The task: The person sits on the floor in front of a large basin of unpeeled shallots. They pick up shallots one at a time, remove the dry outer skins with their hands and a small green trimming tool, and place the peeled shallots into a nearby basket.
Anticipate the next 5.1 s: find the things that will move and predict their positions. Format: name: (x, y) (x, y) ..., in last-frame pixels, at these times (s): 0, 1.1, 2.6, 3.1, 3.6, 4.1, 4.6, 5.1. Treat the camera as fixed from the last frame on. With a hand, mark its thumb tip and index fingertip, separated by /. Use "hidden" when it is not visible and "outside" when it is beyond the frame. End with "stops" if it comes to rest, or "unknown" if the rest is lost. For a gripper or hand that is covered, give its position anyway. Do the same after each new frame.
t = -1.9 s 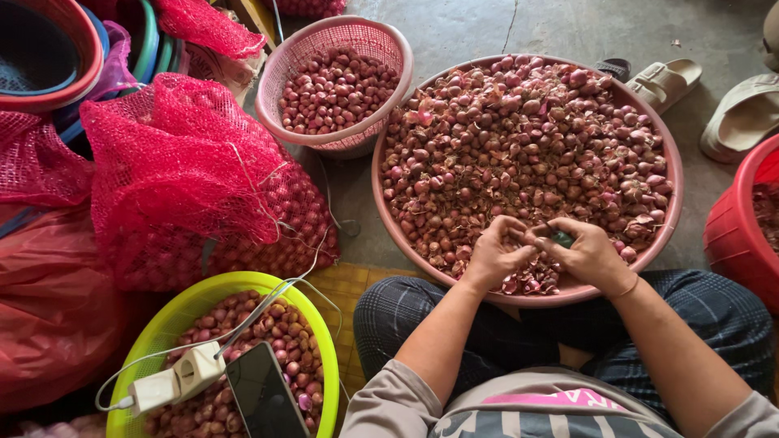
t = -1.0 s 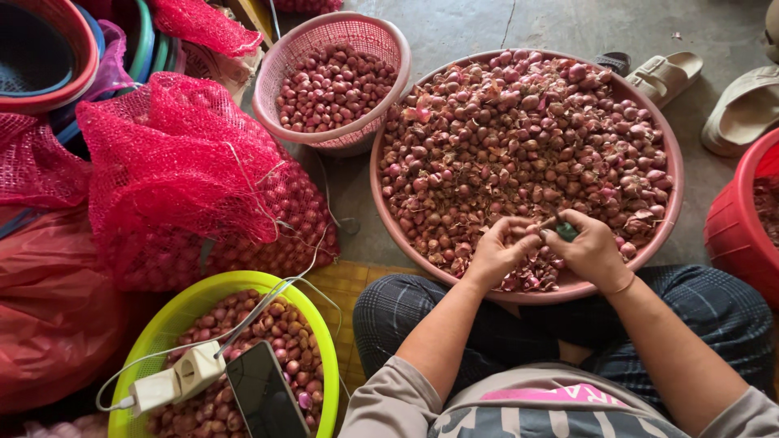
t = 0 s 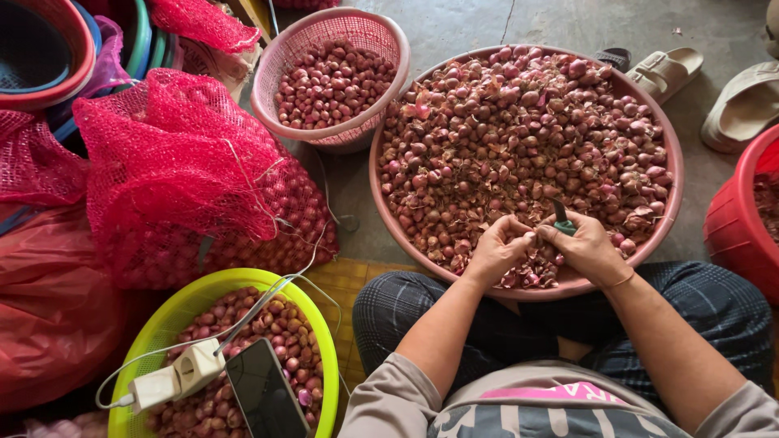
small green trimming knife: (564, 225) (555, 230) (526, 210) (534, 221) hidden hidden hidden hidden
shallot: (532, 235) (519, 231) (506, 212) (514, 220) (503, 222) (509, 227) (511, 228) (519, 227)
left hand: (531, 236)/(528, 233) (515, 224)/(517, 219) (504, 217)/(499, 213) (508, 226)/(506, 221) (500, 221)/(497, 222) (511, 233)/(507, 231) (516, 232)/(510, 229) (520, 233)/(512, 222)
right hand: (541, 229)/(539, 231) (549, 231)/(550, 223) (508, 212)/(511, 208) (515, 223)/(516, 218) (513, 227)/(506, 215) (517, 227)/(513, 230) (520, 225)/(520, 224) (536, 224)/(525, 221)

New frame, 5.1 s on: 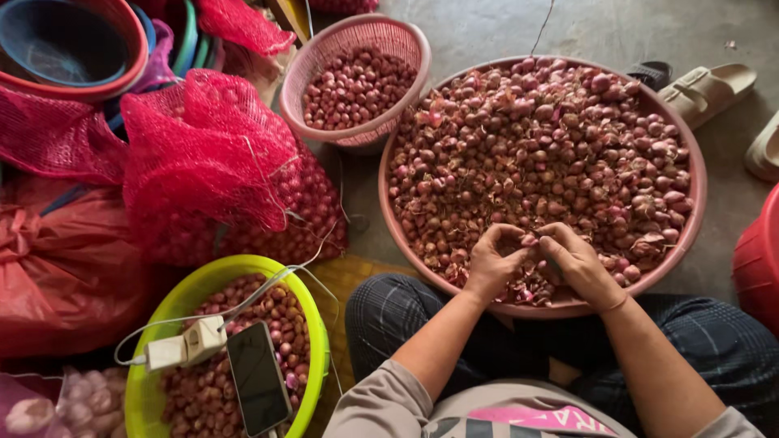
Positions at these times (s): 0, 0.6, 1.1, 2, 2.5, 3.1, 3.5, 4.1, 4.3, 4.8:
small green trimming knife: hidden (583, 250) (597, 233) (568, 244) (550, 253) (557, 252) (561, 252) (565, 249) stops
shallot: (529, 241) (493, 234) hidden hidden hidden hidden hidden hidden hidden hidden
shallot: hidden hidden (560, 233) (539, 245) (527, 243) (534, 247) (537, 247) (540, 237) (540, 236) (534, 245)
left hand: (530, 247)/(522, 235) (504, 233)/(504, 227) (549, 251)/(554, 248) (534, 247)/(535, 238) (524, 239)/(521, 240) (536, 249)/(532, 247) (529, 242)/(527, 238) (532, 234)/(531, 233) (534, 235)/(531, 234) (541, 254)/(534, 243)
right hand: (547, 239)/(536, 235) (577, 226)/(567, 206) (574, 230)/(576, 221) (544, 247)/(542, 241) (540, 253)/(535, 234) (543, 249)/(540, 236) (545, 250)/(550, 245) (555, 246)/(548, 231) (557, 246)/(547, 231) (548, 247)/(548, 241)

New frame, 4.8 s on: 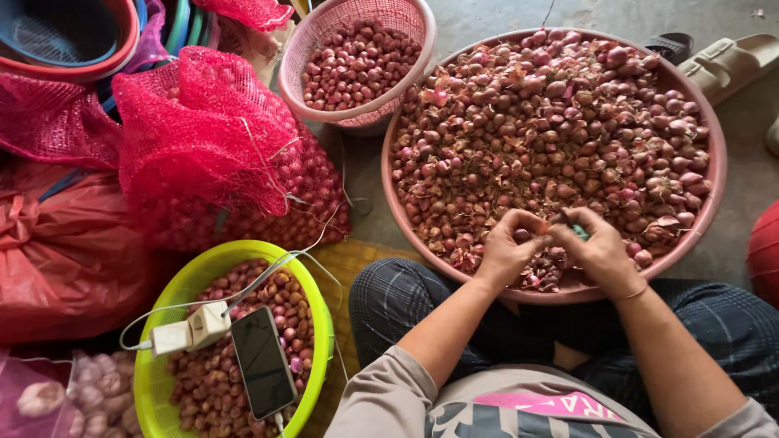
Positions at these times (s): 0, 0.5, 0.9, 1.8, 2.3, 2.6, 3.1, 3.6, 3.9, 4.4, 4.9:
small green trimming knife: (578, 230) hidden hidden hidden hidden hidden hidden hidden hidden (602, 191) (594, 197)
shallot: (542, 229) (531, 222) (532, 221) (533, 221) (530, 223) (529, 223) (531, 222) (526, 225) (526, 227) hidden hidden
shallot: hidden hidden hidden hidden hidden hidden hidden hidden hidden (577, 192) (564, 205)
left hand: (549, 237)/(542, 226) (530, 225)/(527, 215) (528, 226)/(522, 220) (525, 223)/(523, 217) (523, 223)/(524, 217) (522, 221)/(525, 214) (522, 223)/(525, 212) (522, 228)/(519, 210) (515, 224)/(520, 214) (530, 212)/(530, 218) (544, 213)/(544, 211)
right hand: (556, 230)/(557, 225) (557, 231)/(549, 217) (555, 234)/(539, 220) (551, 232)/(544, 215) (548, 238)/(535, 219) (551, 234)/(538, 218) (556, 233)/(541, 220) (554, 238)/(538, 222) (572, 221)/(565, 208) (580, 191)/(583, 185) (569, 200)/(571, 198)

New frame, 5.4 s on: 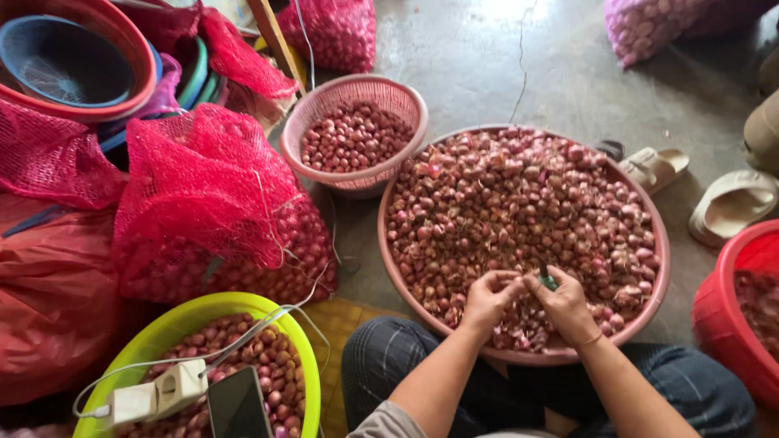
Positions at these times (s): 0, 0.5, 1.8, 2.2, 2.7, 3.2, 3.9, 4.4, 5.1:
small green trimming knife: (548, 281) (549, 286) (551, 297) (557, 291) (543, 295) (529, 300) (511, 261) (500, 238) (531, 265)
shallot: hidden hidden hidden hidden (519, 291) (508, 285) (520, 293) (479, 280) hidden
left hand: (520, 283)/(519, 278) (516, 283)/(517, 282) (395, 124)/(373, 123) (490, 276)/(493, 271) (511, 287)/(509, 282) (500, 283)/(499, 277) (513, 298)/(509, 291) (476, 277)/(477, 269) (498, 275)/(499, 271)
right hand: (528, 280)/(525, 280) (534, 285)/(533, 283) (552, 279)/(542, 276) (539, 289)/(539, 278) (524, 292)/(520, 286) (522, 299)/(519, 274) (530, 292)/(522, 284) (500, 246)/(500, 229) (512, 258)/(510, 261)

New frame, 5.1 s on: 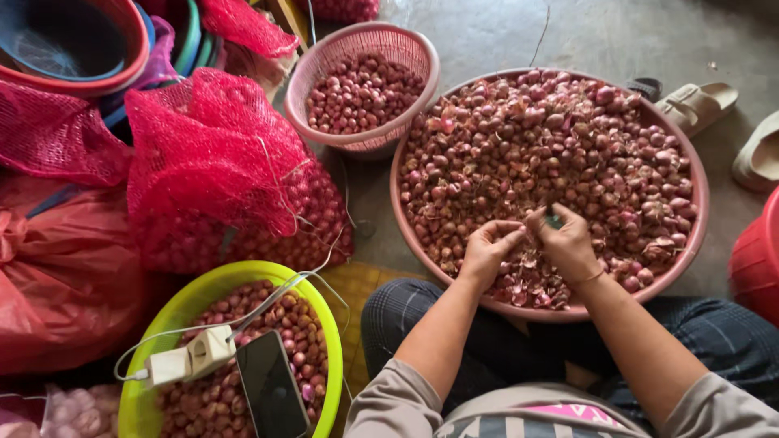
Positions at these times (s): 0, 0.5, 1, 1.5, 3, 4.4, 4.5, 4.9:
small green trimming knife: (554, 220) (557, 228) (546, 244) hidden hidden (551, 247) stops
left hand: (518, 232)/(519, 228) (522, 234)/(520, 232) (521, 234)/(519, 231) (443, 103)/(404, 80) (526, 236)/(522, 233) (498, 257)/(508, 244) (499, 254)/(509, 240) (507, 245)/(498, 235)
right hand: (533, 215)/(531, 218) (535, 229)/(535, 224) (535, 243)/(532, 228) (554, 233)/(547, 229) (542, 241)/(536, 225) (535, 246)/(538, 235) (536, 248)/(539, 237) (530, 250)/(534, 236)

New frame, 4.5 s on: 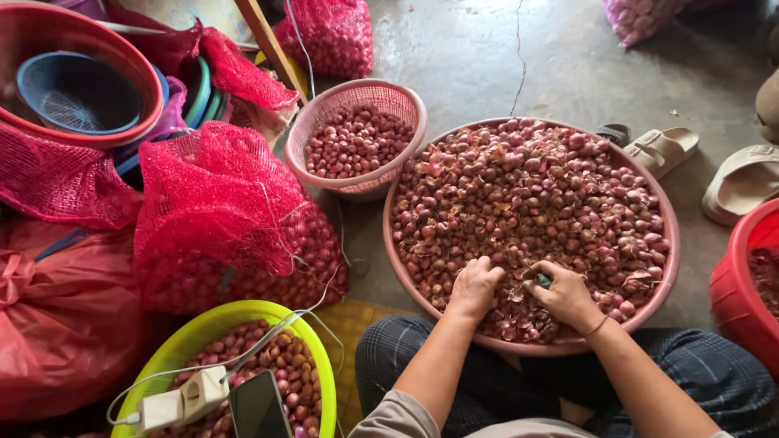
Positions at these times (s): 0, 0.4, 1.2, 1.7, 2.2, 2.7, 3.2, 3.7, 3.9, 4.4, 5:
small green trimming knife: (542, 281) (541, 280) (541, 275) (542, 270) (548, 272) (535, 279) (535, 282) (557, 287) hidden hidden hidden
shallot: hidden (496, 276) (520, 274) (520, 271) (525, 274) (517, 273) stops
left hand: (491, 290)/(499, 276) (499, 281)/(489, 271) (522, 277)/(517, 275) (518, 273)/(517, 269) (521, 277)/(520, 273) (518, 275)/(511, 268) (519, 279)/(513, 271) (507, 267)/(513, 261) (510, 270)/(516, 265) (512, 272)/(513, 267) (503, 265)/(506, 268)
right hand: (526, 283)/(529, 272) (520, 285)/(523, 271) (520, 278)/(522, 272) (522, 274)/(525, 274) (527, 275)/(528, 274) (533, 282)/(528, 260) (530, 282)/(527, 270) (553, 269)/(545, 252) (538, 281)/(527, 265) (535, 280)/(526, 264) (527, 282)/(521, 266)

